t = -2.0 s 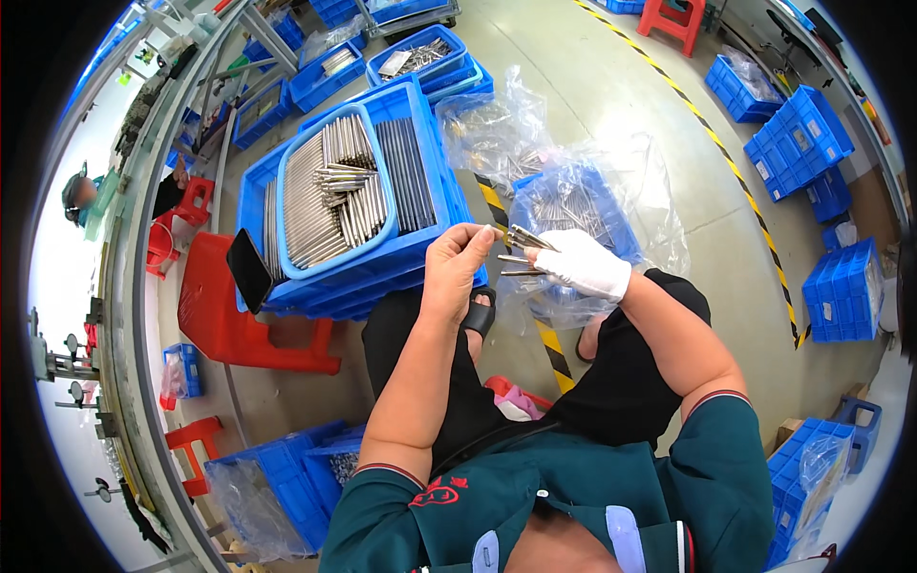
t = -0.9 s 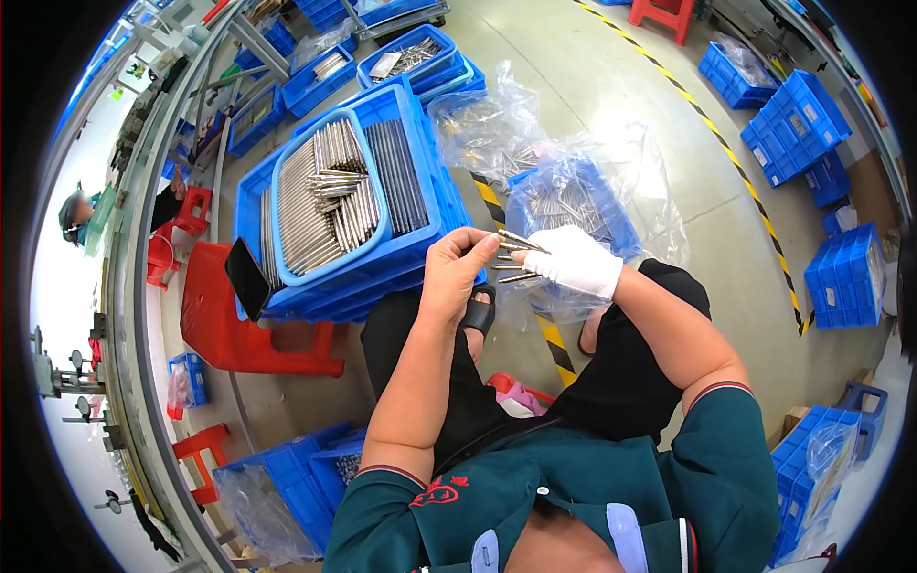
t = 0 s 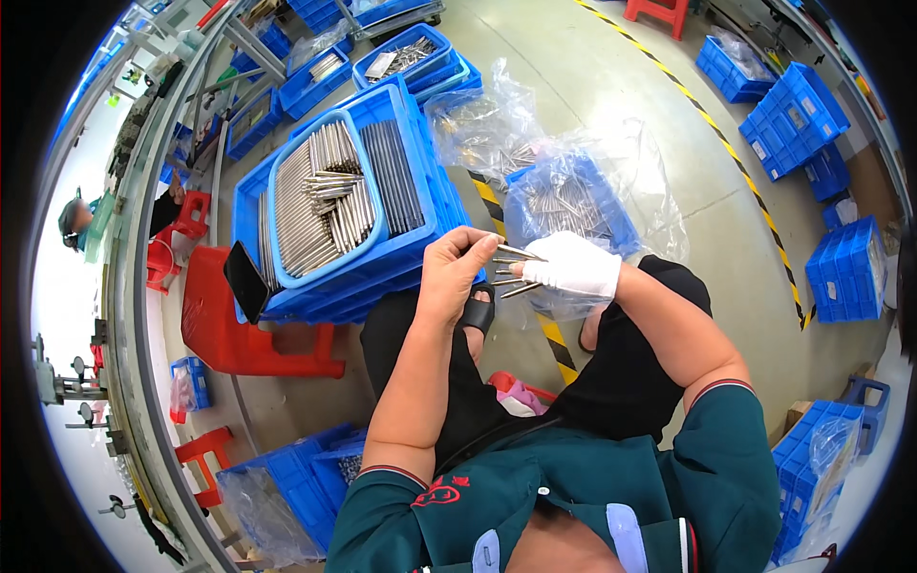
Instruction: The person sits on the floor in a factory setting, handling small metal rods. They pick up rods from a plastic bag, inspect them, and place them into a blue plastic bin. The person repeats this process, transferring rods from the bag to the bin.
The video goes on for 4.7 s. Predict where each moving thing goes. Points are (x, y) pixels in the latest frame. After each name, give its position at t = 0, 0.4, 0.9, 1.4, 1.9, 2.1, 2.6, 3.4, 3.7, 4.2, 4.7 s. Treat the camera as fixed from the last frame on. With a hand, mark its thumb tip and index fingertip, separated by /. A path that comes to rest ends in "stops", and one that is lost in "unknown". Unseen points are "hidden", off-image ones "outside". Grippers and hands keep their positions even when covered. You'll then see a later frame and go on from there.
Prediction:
bunch of metal rods: (519, 266) (518, 268) (525, 266) (544, 308) (527, 230) (529, 249) (527, 263) (519, 232) (524, 220) stops
left hand: (494, 240)/(497, 241) (495, 244)/(497, 242) (478, 229)/(483, 234) (535, 241)/(540, 257) (504, 218)/(524, 201) (518, 226)/(538, 214) (505, 211)/(499, 216) (466, 207)/(481, 219) (474, 214)/(487, 224) (487, 225)/(496, 226) (487, 228)/(500, 225)
right hand: (514, 271)/(540, 277) (514, 272)/(538, 280) (520, 268)/(541, 277) (508, 303)/(511, 304) (518, 194)/(516, 199) (517, 192)/(516, 201) (516, 244)/(520, 270) (528, 240)/(530, 252) (531, 233)/(543, 248) (533, 234)/(544, 237) (531, 233)/(537, 229)

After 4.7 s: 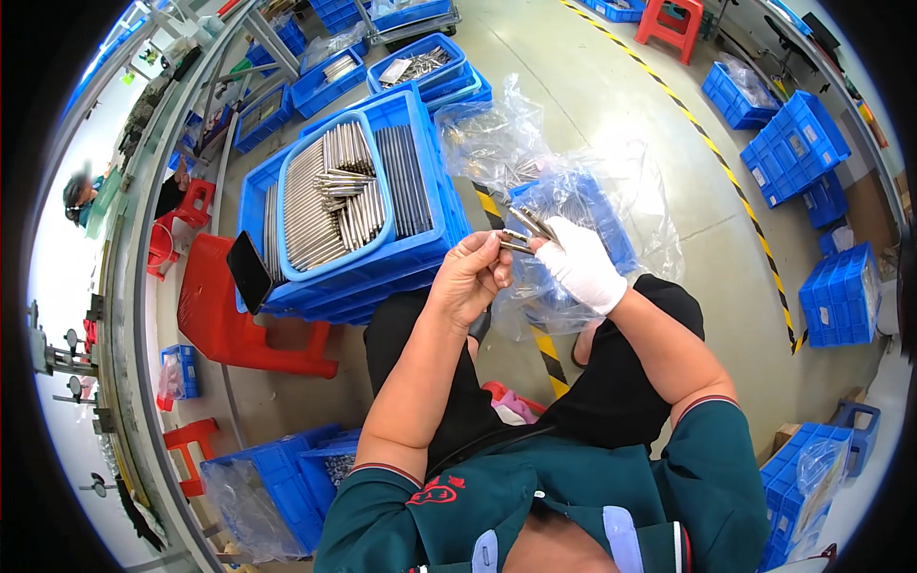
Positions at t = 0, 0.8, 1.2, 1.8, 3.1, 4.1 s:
bunch of metal rods: (527, 235) (522, 244) (522, 245) (521, 245) (535, 248) (525, 267)
right hand: (535, 243)/(540, 241) (530, 254)/(537, 250) (528, 255)/(538, 253) (528, 253)/(540, 253) (538, 257)/(543, 265) (528, 271)/(539, 284)

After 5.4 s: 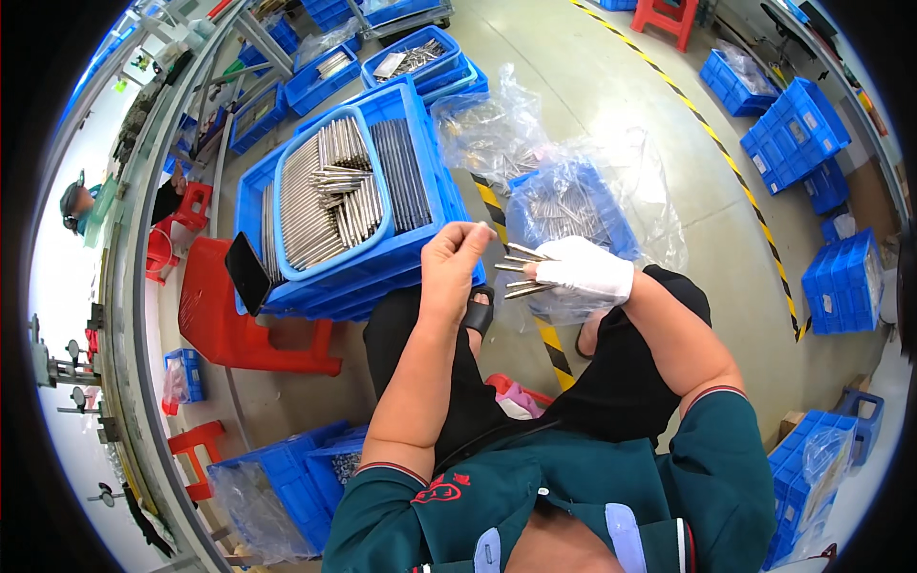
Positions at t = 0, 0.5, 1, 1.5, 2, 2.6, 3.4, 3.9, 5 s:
bunch of metal rods: (526, 268) (534, 284) (440, 188) (366, 167) (358, 173) hidden hidden hidden hidden
left hand: (487, 232)/(494, 240) (534, 246)/(543, 255) (519, 244)/(521, 255) (504, 244)/(505, 254) (497, 243)/(499, 252) (501, 242)/(500, 249) (497, 243)/(498, 251) (494, 246)/(495, 254) (507, 246)/(506, 248)
right hand: (527, 274)/(541, 281) (513, 299)/(514, 294) (446, 210)/(456, 198) (384, 147)/(385, 145) (372, 156)/(373, 157) (356, 176)/(358, 159) (320, 180)/(335, 164) (339, 161)/(344, 154) (331, 158)/(345, 149)

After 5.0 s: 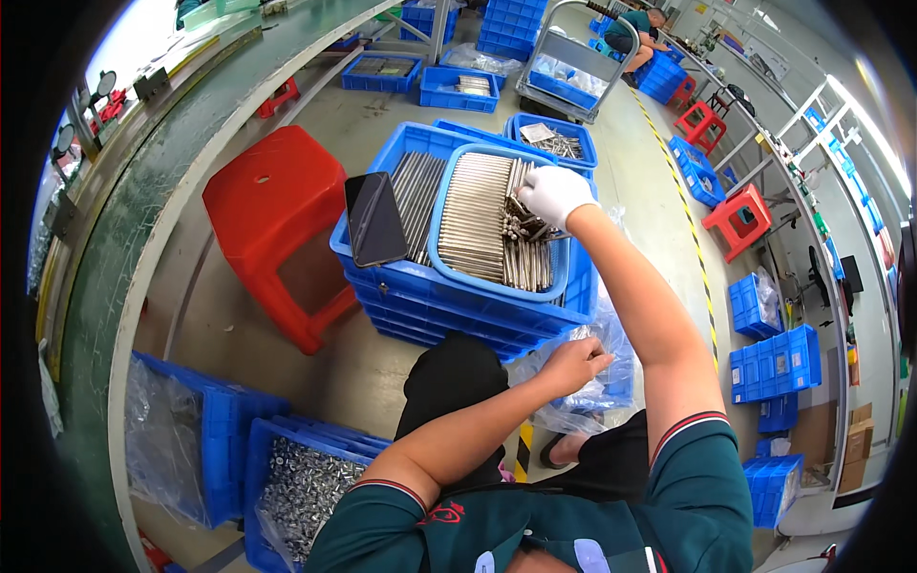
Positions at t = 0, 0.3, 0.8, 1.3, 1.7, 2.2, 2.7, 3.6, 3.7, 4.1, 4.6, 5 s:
right hand: (524, 194)/(531, 195) (524, 196)/(517, 194) (523, 197)/(525, 198) (554, 208)/(549, 207) (517, 238)/(521, 206) (513, 228)/(511, 219) (535, 217)/(529, 213) (528, 199)/(535, 201) (527, 204)/(533, 205) (512, 181)/(517, 187) (515, 155)/(511, 165) (556, 202)/(554, 179)

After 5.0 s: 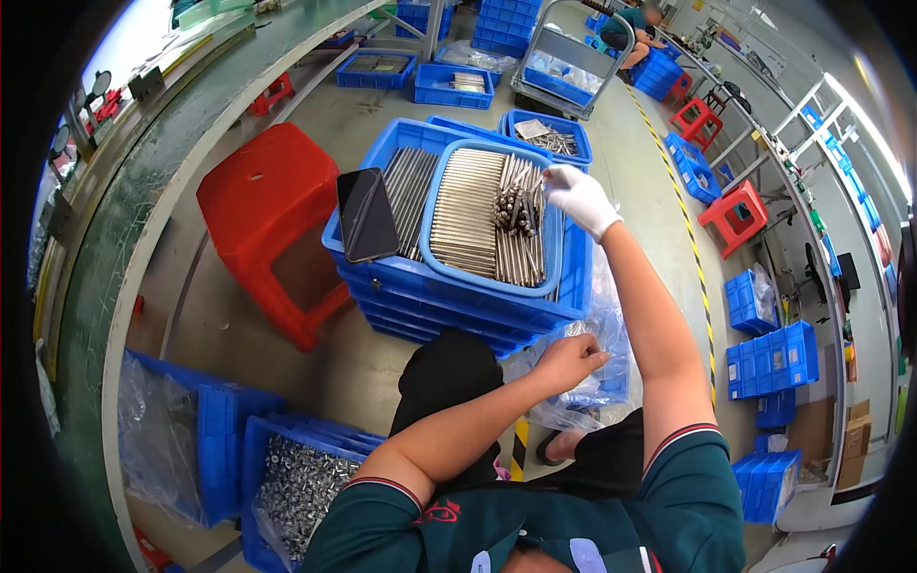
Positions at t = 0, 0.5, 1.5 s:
right hand: (544, 196)/(543, 173) (495, 213)/(504, 175) (546, 186)/(535, 182)

